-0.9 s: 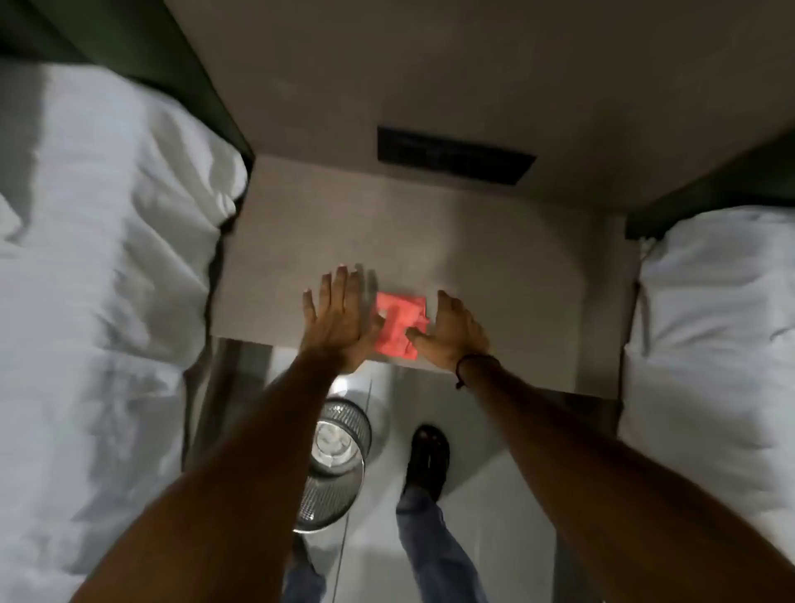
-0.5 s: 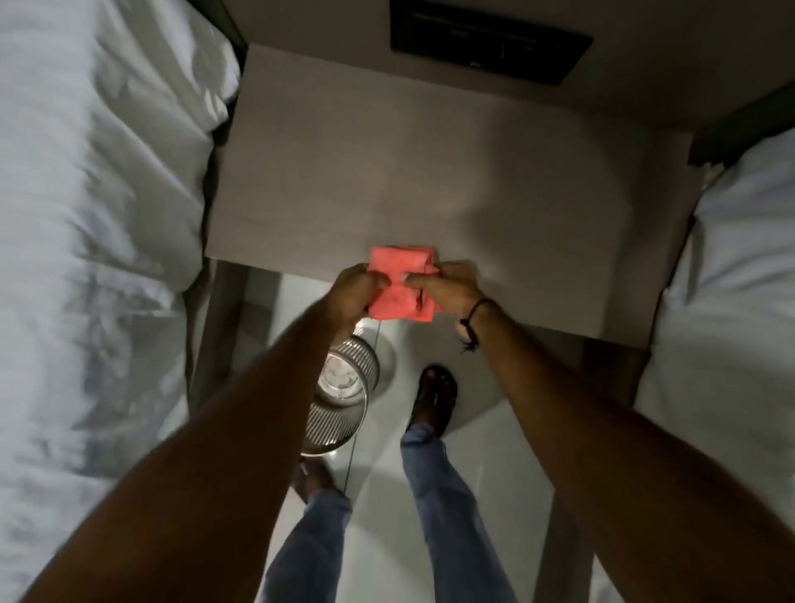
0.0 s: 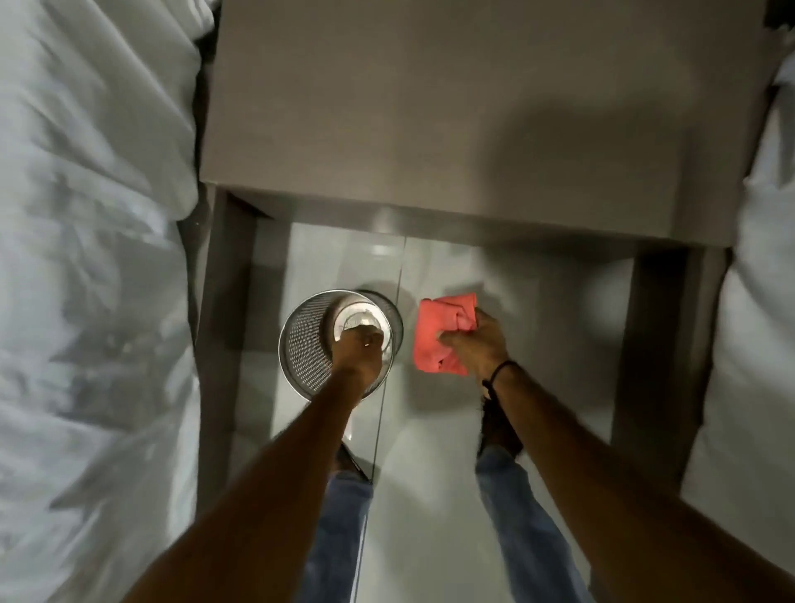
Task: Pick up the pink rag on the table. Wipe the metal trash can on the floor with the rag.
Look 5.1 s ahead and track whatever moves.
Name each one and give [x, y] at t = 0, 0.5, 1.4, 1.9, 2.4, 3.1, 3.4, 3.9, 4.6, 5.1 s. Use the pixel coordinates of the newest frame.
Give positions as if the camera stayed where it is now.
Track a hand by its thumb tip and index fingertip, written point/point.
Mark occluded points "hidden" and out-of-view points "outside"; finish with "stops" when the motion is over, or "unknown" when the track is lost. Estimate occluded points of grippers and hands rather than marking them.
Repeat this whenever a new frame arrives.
pink rag: [443, 333] [392, 356] [293, 396] [327, 352] [322, 372] [332, 357] [334, 398] [315, 392] [326, 403] [312, 398]
perforated metal trash can: [338, 343] [327, 349] [312, 399] [326, 373] [343, 367] [340, 392] [339, 400] [328, 421] [328, 405] [324, 425]
left hand: [375, 338]/[382, 344] [363, 338]/[373, 342] [249, 376]/[306, 369] [294, 355]/[325, 344] [289, 345]/[328, 339] [309, 369]/[346, 360] [270, 355]/[336, 352] [271, 376]/[326, 375] [273, 381]/[324, 378] [290, 387]/[332, 382]
right hand: [440, 343]/[444, 321] [390, 366]/[382, 347] [308, 410]/[284, 380] [338, 372]/[327, 334] [334, 389]/[318, 356] [344, 374]/[328, 341] [346, 421]/[330, 381] [317, 407]/[306, 375] [340, 421]/[321, 385] [316, 413]/[303, 379]

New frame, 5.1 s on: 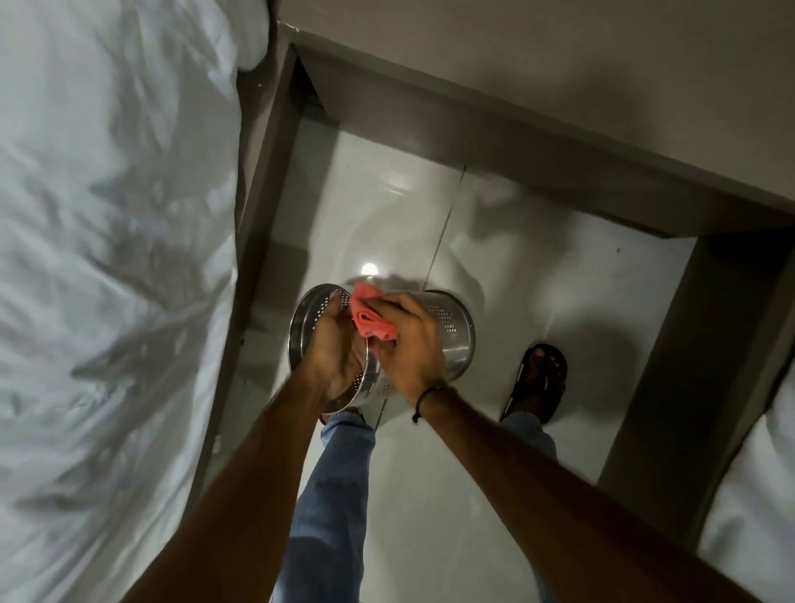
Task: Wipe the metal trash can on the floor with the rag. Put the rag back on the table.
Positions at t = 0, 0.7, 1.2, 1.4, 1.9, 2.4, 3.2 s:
pink rag: [371, 312] [389, 325] [396, 288] [398, 306] [430, 278] [472, 254] [568, 14]
perforated metal trash can: [381, 343] [397, 289] [400, 301] [397, 308] [394, 324] [431, 311] [437, 286]
left hand: [339, 299]/[384, 303] [348, 272]/[379, 276] [339, 258]/[386, 272] [342, 264]/[377, 264] [385, 293]/[419, 305] [372, 312]/[371, 316] [550, 36]/[528, 1]
right hand: [373, 329]/[365, 290] [401, 350]/[391, 309] [401, 313]/[395, 270] [410, 333]/[402, 288] [420, 292]/[431, 270] [485, 277]/[483, 249] [593, 35]/outside

